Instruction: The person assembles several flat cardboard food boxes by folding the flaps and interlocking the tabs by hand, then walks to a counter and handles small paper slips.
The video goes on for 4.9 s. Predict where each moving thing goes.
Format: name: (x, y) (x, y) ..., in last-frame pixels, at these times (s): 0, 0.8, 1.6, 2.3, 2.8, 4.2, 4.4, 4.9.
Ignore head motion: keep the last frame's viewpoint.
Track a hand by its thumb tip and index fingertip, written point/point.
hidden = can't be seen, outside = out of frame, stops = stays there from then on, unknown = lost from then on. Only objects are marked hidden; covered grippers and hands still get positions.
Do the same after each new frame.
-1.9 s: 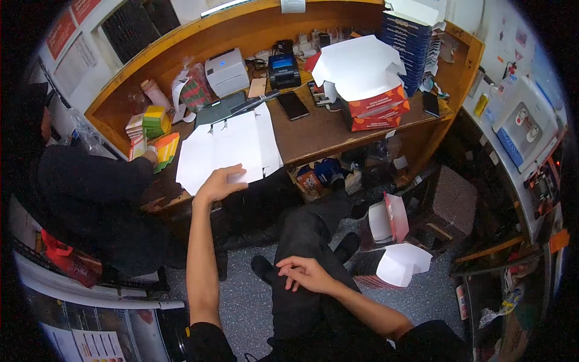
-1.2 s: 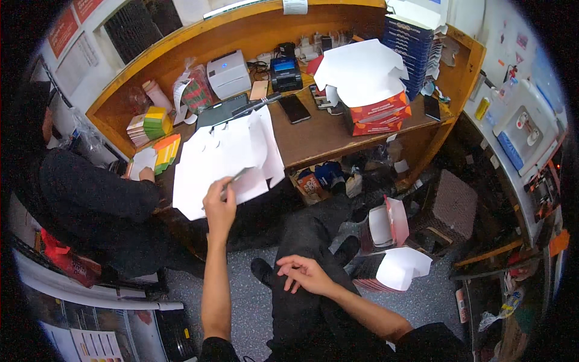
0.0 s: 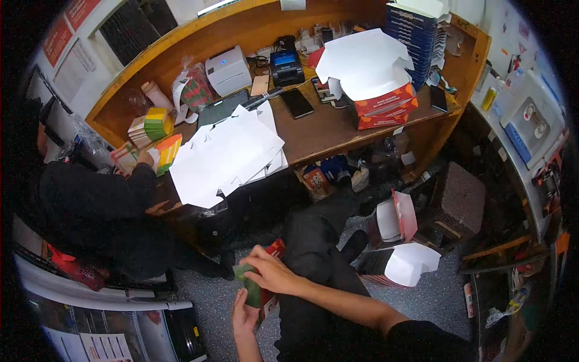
red and green cardboard food box: (259, 285) (242, 281) (214, 307) (211, 316) (218, 291) (244, 293) (238, 297) (223, 315)
left hand: (245, 290)/(246, 289) (252, 280)/(252, 278) (209, 309)/(215, 298) (221, 296)/(222, 291) (241, 293)/(251, 287) (235, 281)/(229, 273) (220, 286)/(224, 282) (193, 332)/(210, 313)
right hand: (250, 274)/(244, 264) (258, 254)/(257, 241) (241, 288)/(231, 284) (244, 292)/(234, 288) (246, 294)/(236, 284) (250, 292)/(243, 285) (248, 292)/(246, 284) (248, 283)/(239, 270)

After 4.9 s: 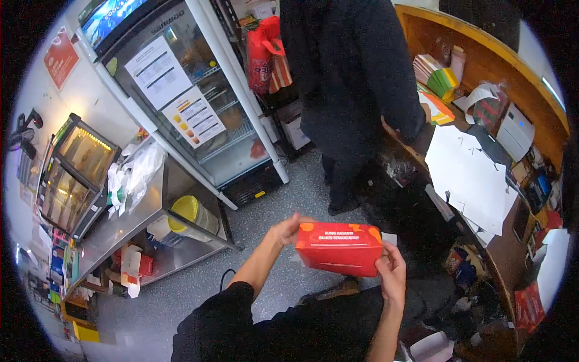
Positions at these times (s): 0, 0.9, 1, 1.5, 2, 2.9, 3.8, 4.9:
red and green cardboard food box: (340, 247) (349, 217) (361, 207) (412, 263) (403, 271) hidden hidden hidden
left hand: (292, 214)/(319, 224) (350, 228)/(357, 222) (354, 230)/(362, 222) (369, 268)/(373, 245) (388, 274)/(400, 270) (471, 239)/(487, 224) (470, 192)/(465, 189) (396, 261)/(401, 257)
right hand: (378, 257)/(382, 240) (424, 262)/(406, 262) (418, 272)/(385, 273) (412, 279)/(414, 279) (449, 295)/(450, 276) unknown

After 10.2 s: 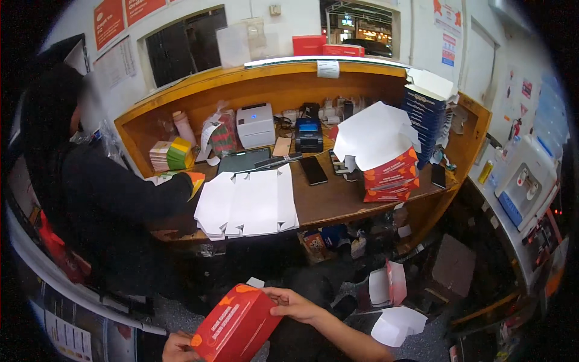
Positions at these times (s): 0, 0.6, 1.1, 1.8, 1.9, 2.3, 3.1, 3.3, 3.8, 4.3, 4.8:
red and green cardboard food box: (237, 323) (213, 295) (240, 286) (266, 253) (285, 251) (307, 267) (366, 141) stops
red and green cardboard food box: (247, 202) (247, 202) (247, 202) (247, 202) (247, 202) (247, 202) (244, 203) (244, 202) (264, 275) (229, 315) (216, 310)
left hand: (199, 354)/(200, 349) (243, 317)/(242, 316) (288, 309)/(281, 304) (287, 300)/(284, 289) (283, 305)/(280, 292) (281, 297)/(284, 287) (257, 228)/(258, 221) (253, 215)/(254, 212) (274, 305)/(276, 302) (224, 328)/(225, 325) (229, 336)/(228, 334)
right hand: (269, 309)/(255, 290) (288, 292)/(256, 310) (300, 274)/(306, 258) (300, 265)/(309, 242) (305, 263)/(314, 240) (377, 252)/(366, 236) (395, 185)/(391, 185) (378, 219)/(374, 218) (313, 291)/(310, 268) (249, 326)/(238, 316) (249, 290)/(242, 292)

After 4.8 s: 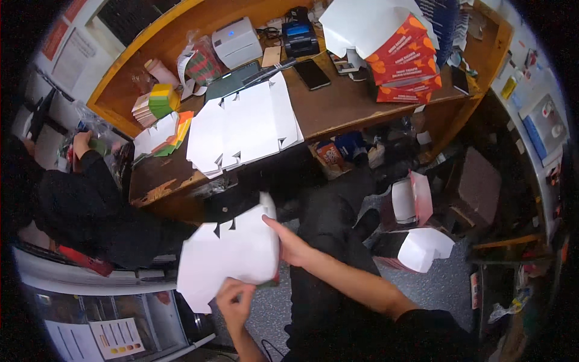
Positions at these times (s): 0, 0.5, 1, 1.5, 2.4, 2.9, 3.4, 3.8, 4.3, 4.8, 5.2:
red and green cardboard food box: (231, 256) (227, 271) (216, 279) (235, 261) (251, 261) (235, 273) (203, 243) (235, 252) (212, 265) (270, 75) (260, 51)
left hand: (248, 284)/(246, 283) (215, 275)/(220, 266) (223, 266)/(225, 260) (237, 275)/(249, 277) (242, 256)/(240, 276) (173, 292)/(208, 284) (207, 262)/(201, 249) (232, 281)/(229, 268) (272, 273)/(267, 263) (292, 128)/(277, 101) (267, 158)/(267, 131)
right hand: (261, 226)/(256, 227) (257, 261)/(244, 250) (259, 266)/(246, 260) (259, 255)/(252, 244) (262, 270)/(254, 262) (277, 256)/(263, 236) (285, 249)/(269, 262) (274, 234)/(266, 238) (270, 243)/(276, 253) (275, 271)/(278, 267) (279, 271)/(280, 268)

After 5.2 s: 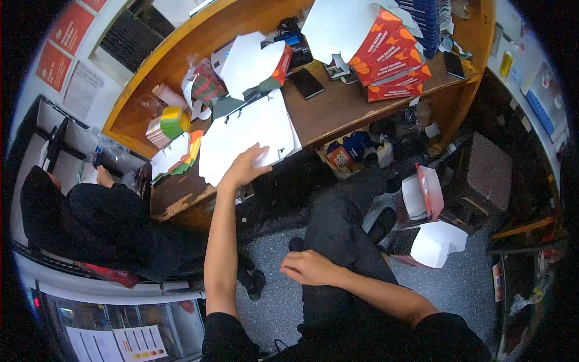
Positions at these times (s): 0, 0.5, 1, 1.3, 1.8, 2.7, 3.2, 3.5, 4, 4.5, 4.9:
red and green cardboard food box: (246, 136) (245, 139) (230, 146) (248, 192) (273, 266) (234, 262) (241, 273) (236, 277) (254, 253) (274, 252) (265, 252)
left hand: (269, 169)/(266, 145) (260, 157)/(260, 155) (228, 142)/(227, 139) (260, 241)/(250, 226) (254, 278)/(256, 276) (257, 272)/(256, 261) (243, 259)/(248, 254) (247, 263)/(253, 260) (256, 265)/(267, 265) (255, 273)/(259, 277) (251, 255)/(252, 269)
right hand: (285, 273)/(287, 270) (284, 272)/(285, 269) (284, 270)/(282, 265) (289, 240)/(295, 209) (260, 264)/(257, 256) (272, 240)/(261, 231) (266, 252)/(255, 243) (271, 264)/(257, 256) (267, 266)/(265, 255) (265, 259)/(260, 247) (267, 269)/(257, 259)

